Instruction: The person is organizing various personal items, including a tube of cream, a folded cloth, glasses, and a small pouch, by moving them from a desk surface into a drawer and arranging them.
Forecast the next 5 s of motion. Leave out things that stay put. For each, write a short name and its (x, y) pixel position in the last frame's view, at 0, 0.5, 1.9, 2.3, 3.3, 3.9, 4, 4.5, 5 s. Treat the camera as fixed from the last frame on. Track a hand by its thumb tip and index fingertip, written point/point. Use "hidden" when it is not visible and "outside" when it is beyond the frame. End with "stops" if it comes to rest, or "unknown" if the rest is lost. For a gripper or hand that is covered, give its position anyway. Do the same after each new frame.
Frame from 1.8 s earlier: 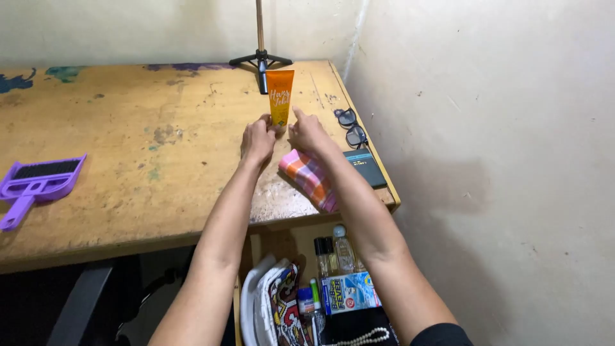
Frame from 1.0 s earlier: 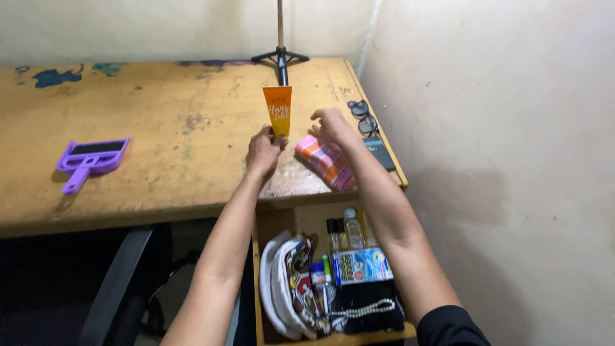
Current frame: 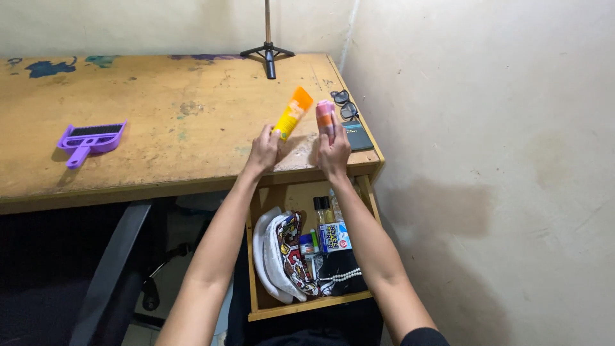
orange and yellow cream tube: (291, 115) (290, 126) (323, 158) (323, 161) (311, 157) (322, 178) (321, 181) (321, 181) (320, 167)
folded pink plaid cloth: (326, 121) (314, 114) (346, 176) (340, 182) (322, 205) (361, 175) (357, 177) (357, 186) (338, 193)
left hand: (283, 130)/(285, 128) (274, 134)/(282, 130) (307, 184)/(310, 169) (305, 190)/(309, 173) (302, 188)/(299, 167) (315, 201)/(316, 180) (314, 202)/(316, 181) (313, 203)/(315, 183) (312, 196)/(311, 173)
right hand: (323, 136)/(332, 114) (306, 138)/(301, 116) (328, 181)/(333, 160) (325, 194)/(327, 170) (315, 212)/(313, 189) (338, 172)/(342, 145) (334, 179)/(340, 152) (330, 184)/(348, 161) (322, 195)/(330, 173)

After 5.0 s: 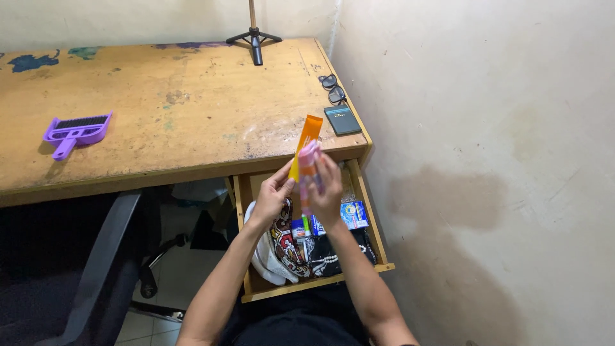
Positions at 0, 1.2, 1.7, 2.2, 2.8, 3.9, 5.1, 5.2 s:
orange and yellow cream tube: (304, 149) (292, 150) (301, 164) (291, 152) (287, 150) (284, 146) (285, 139) (280, 137)
folded pink plaid cloth: (308, 167) (295, 181) (305, 143) (300, 166) (291, 173) (288, 184) (287, 167) (283, 178)
left hand: (296, 178)/(295, 155) (286, 178)/(285, 161) (293, 185)/(295, 167) (282, 177)/(284, 160) (280, 178)/(284, 162) (276, 175)/(277, 158) (283, 174)/(284, 155) (278, 172)/(275, 152)
right hand: (307, 177)/(315, 155) (300, 195)/(290, 180) (302, 159)/(299, 140) (303, 179)/(301, 156) (295, 188)/(288, 169) (291, 199)/(286, 181) (291, 182)/(286, 162) (286, 192)/(281, 172)

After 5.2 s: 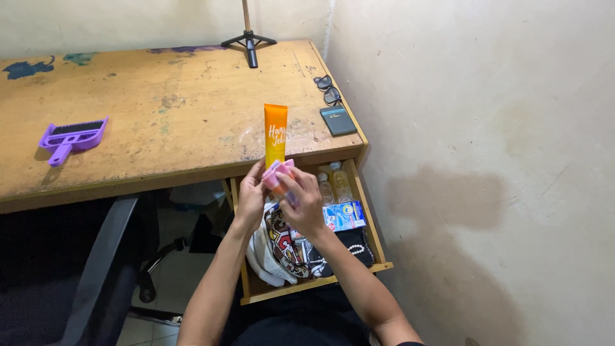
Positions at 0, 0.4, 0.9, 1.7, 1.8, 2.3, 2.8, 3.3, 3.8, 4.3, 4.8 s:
orange and yellow cream tube: (276, 139) (291, 152) (289, 149) (294, 159) (292, 162) (284, 145) (298, 166) (275, 138) (295, 161) (289, 157) (293, 162)
folded pink plaid cloth: (280, 180) (303, 140) (288, 152) (304, 126) (295, 134) (290, 182) (305, 135) (279, 185) (310, 131) (301, 197) (305, 204)
left hand: (274, 174)/(271, 155) (280, 179)/(281, 161) (282, 180)/(283, 162) (287, 182)/(287, 162) (286, 182)/(287, 162) (278, 175)/(279, 157) (289, 187)/(291, 168) (270, 171)/(269, 151) (287, 185)/(289, 166) (279, 186)/(281, 167) (277, 191)/(276, 167)
right hand: (283, 194)/(278, 174) (308, 154)/(306, 130) (287, 167)/(279, 150) (304, 142)/(300, 119) (296, 148)/(289, 130) (289, 194)/(289, 177) (303, 150)/(300, 127) (279, 199)/(275, 182) (311, 143)/(312, 116) (301, 199)/(300, 175) (308, 195)/(312, 171)

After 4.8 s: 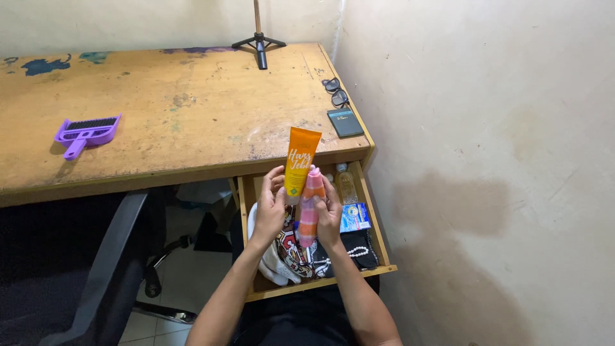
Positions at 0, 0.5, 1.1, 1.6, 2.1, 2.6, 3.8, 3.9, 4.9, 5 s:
orange and yellow cream tube: (300, 161) (297, 165) (296, 167) (267, 152) (267, 158) (308, 177) (302, 192) stops
folded pink plaid cloth: (310, 204) (304, 209) (299, 165) (310, 112) (296, 120) (306, 125) stops
left hand: (284, 190)/(283, 166) (297, 183)/(291, 160) (291, 180)/(297, 166) (274, 168)/(259, 154) (288, 173)/(266, 163) (313, 186)/(302, 181) (301, 199)/(295, 201) (301, 199)/(295, 200) (293, 209)/(290, 205) (292, 209)/(290, 205)
right hand: (314, 195)/(318, 171) (306, 201)/(307, 178) (301, 175)/(299, 155) (304, 113)/(312, 100) (298, 119)/(297, 113) (313, 187)/(309, 175) (307, 198)/(309, 191) (307, 197)/(309, 192) (307, 191)/(308, 191) (304, 189)/(308, 188)

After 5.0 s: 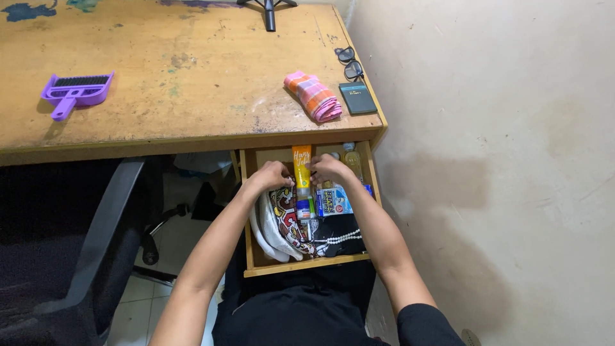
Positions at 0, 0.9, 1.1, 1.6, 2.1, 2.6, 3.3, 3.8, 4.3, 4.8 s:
folded pink plaid cloth: (313, 97) (313, 97) (313, 97) (313, 97) (313, 97) (313, 97) (313, 97) (313, 97) (313, 97) (308, 61)
flat dark green box: (357, 98) (357, 98) (357, 98) (357, 98) (357, 98) (356, 91) (366, 100) (353, 77) (279, 88) (260, 70)
left hand: (293, 185)/(290, 180) (289, 171)/(284, 170) (288, 170)/(283, 170) (303, 166)/(300, 165) (288, 121)/(283, 109) (284, 110)/(280, 99) (282, 111)/(278, 99) (258, 95)/(267, 97) (265, 95)/(262, 88) (246, 81)/(238, 71)
right hand: (307, 165)/(311, 164) (306, 172)/(307, 168) (309, 170)/(308, 166) (321, 163)/(319, 159) (353, 119)/(359, 110) (348, 106)/(362, 103) (364, 125)/(383, 97) (367, 87)/(370, 78) (293, 88)/(289, 77) (314, 85)/(318, 70)

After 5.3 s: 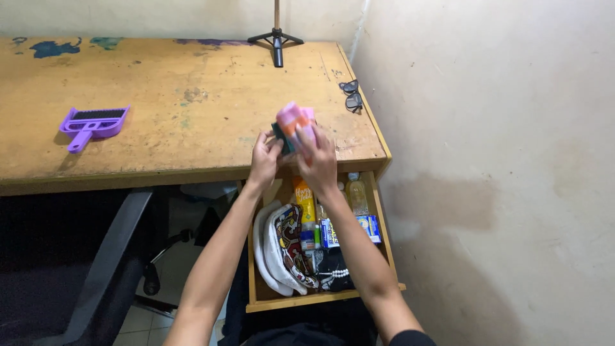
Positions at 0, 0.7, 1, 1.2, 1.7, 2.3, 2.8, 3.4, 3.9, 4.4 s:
folded pink plaid cloth: (296, 127) (338, 181) (320, 186) (338, 175) (337, 168) (317, 174) (337, 168) (323, 169) (323, 179) (323, 182)
flat dark green box: (283, 137) (313, 184) (319, 173) (315, 183) (316, 181) (310, 190) (313, 187) (298, 182) (288, 175) (293, 180)
left hand: (282, 140)/(280, 132) (303, 193)/(303, 167) (303, 184)/(302, 161) (301, 188)/(301, 165) (304, 185)/(307, 170) (309, 191)/(312, 176) (300, 190)/(305, 175) (282, 188)/(286, 173) (271, 183)/(271, 168) (277, 185)/(278, 171)
right hand: (299, 148)/(296, 127) (333, 196)/(337, 168) (320, 204)/(317, 177) (336, 191)/(338, 162) (334, 183)/(335, 154) (317, 186)/(317, 159) (333, 181)/(336, 154) (324, 181)/(323, 158) (321, 188)/(325, 167) (317, 192)/(326, 168)

